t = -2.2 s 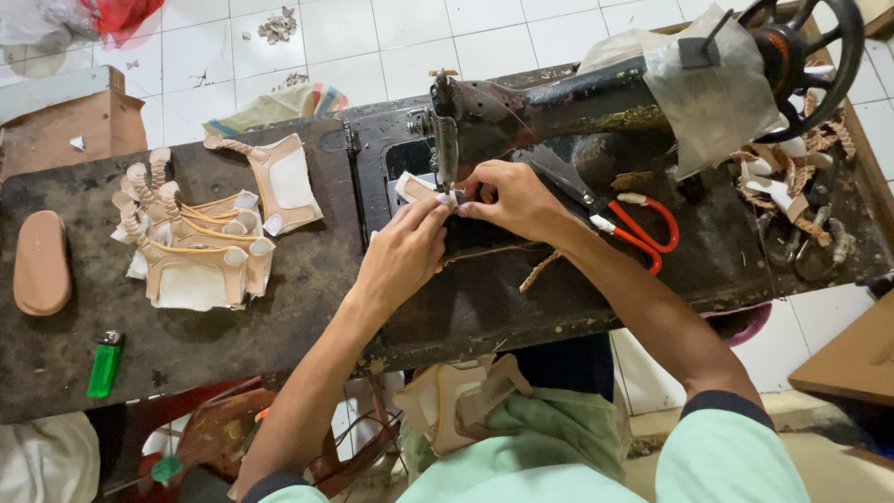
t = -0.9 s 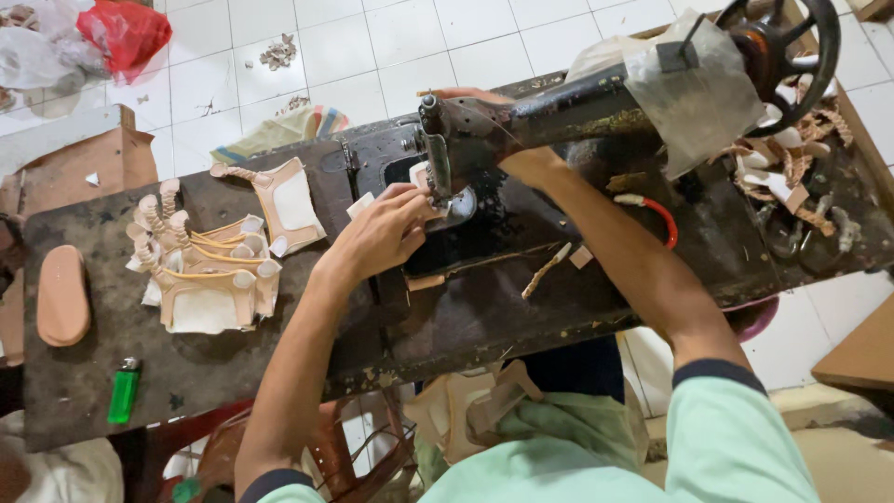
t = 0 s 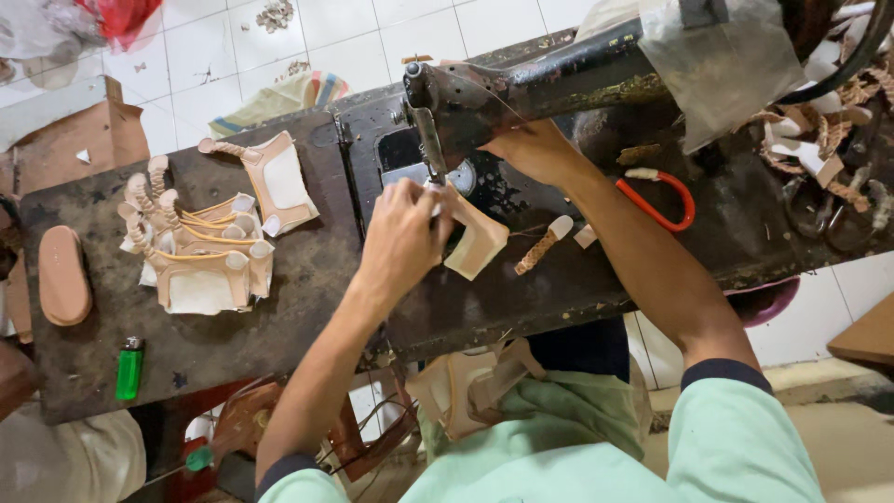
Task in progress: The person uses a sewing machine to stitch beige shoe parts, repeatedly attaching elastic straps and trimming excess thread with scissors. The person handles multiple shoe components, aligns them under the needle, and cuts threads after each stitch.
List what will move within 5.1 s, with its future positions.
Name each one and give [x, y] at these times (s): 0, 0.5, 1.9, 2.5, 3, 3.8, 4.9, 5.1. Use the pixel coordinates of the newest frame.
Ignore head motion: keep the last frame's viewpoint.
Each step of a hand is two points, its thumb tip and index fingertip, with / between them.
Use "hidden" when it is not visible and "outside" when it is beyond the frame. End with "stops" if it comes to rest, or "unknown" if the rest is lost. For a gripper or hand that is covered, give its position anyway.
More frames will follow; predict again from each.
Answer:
beige shoe upper with white lining: [468, 222] [474, 195] [384, 148] [410, 184] [464, 206] [477, 193] [413, 228] [410, 229]
black spoked sewing machine handwheel: [827, 20] [827, 20] [827, 20] [827, 20] [823, 16] [817, 10] outside outside
left hand: [446, 214]/[438, 194] [428, 197]/[414, 175] [425, 204]/[421, 173] [456, 234]/[437, 200] [508, 232]/[472, 204] [432, 190]/[415, 198] [368, 234]/[358, 252] [367, 229]/[356, 247]

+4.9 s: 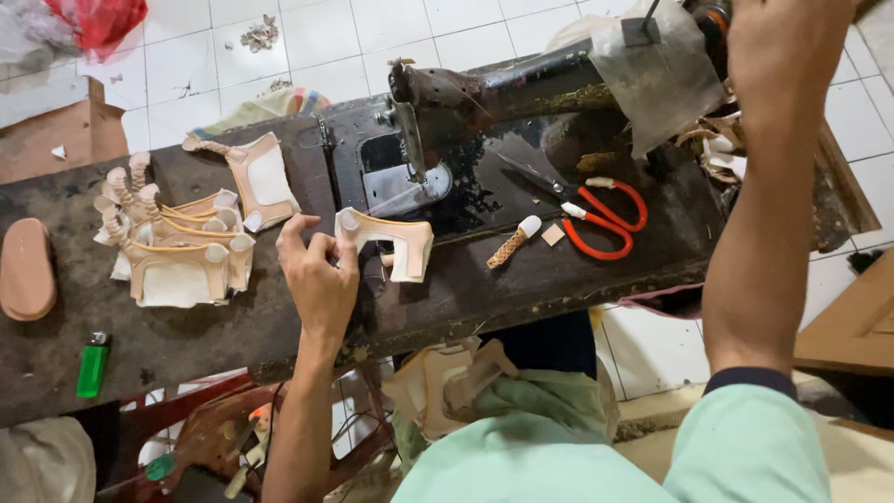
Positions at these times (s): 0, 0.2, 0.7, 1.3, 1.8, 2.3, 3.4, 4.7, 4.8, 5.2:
beige shoe upper with white lining: [391, 233] [388, 234] [359, 209] [376, 195] [377, 195] [376, 194] [375, 191] [370, 162] stops
braided tan strap: [513, 243] [513, 243] [525, 228] [465, 175] [461, 170] [461, 177] [460, 182] [453, 183] stops
left hand: [347, 238]/[336, 255] [346, 233]/[334, 250] [429, 216]/[414, 201] [433, 227]/[423, 208] [435, 231]/[426, 217] [433, 231]/[423, 220] [427, 232]/[422, 212] [408, 226]/[421, 191] stops

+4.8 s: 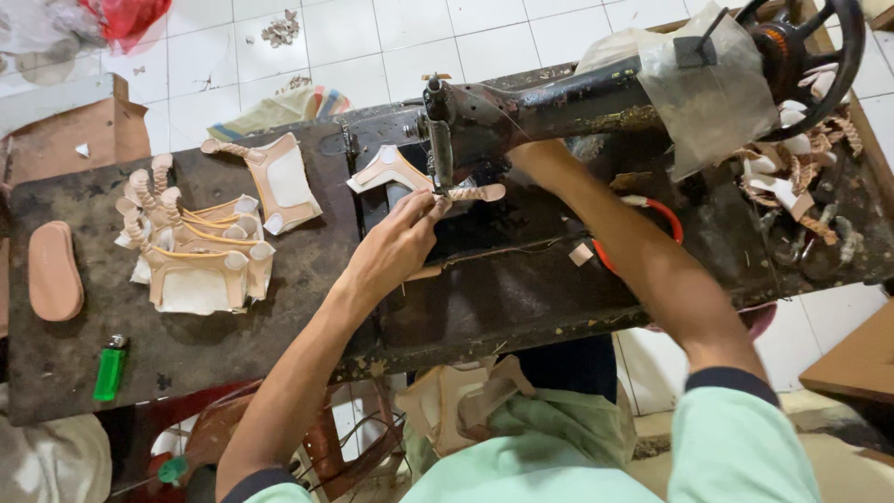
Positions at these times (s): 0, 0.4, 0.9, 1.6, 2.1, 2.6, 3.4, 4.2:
beige shoe upper with white lining: [391, 166] [389, 168] [386, 166] [385, 164] [445, 217] [452, 220] stops
small beige square tab: [581, 254] [581, 254] [581, 254] [581, 254] [581, 254] [647, 206] [796, 98] [551, 182]
left hand: [427, 233]/[441, 199] [433, 235]/[440, 205] [428, 229]/[443, 201] [429, 212]/[430, 199] [433, 216]/[423, 209] [431, 229]/[440, 205] [434, 239]/[442, 215] [439, 241]/[445, 213]
right hand: [478, 151]/[462, 135] [480, 201]/[480, 188] [477, 193]/[470, 183] [478, 163]/[497, 162] [549, 197]/[552, 196] [581, 240]/[582, 227] [813, 101]/[813, 95] [586, 189]/[573, 166]

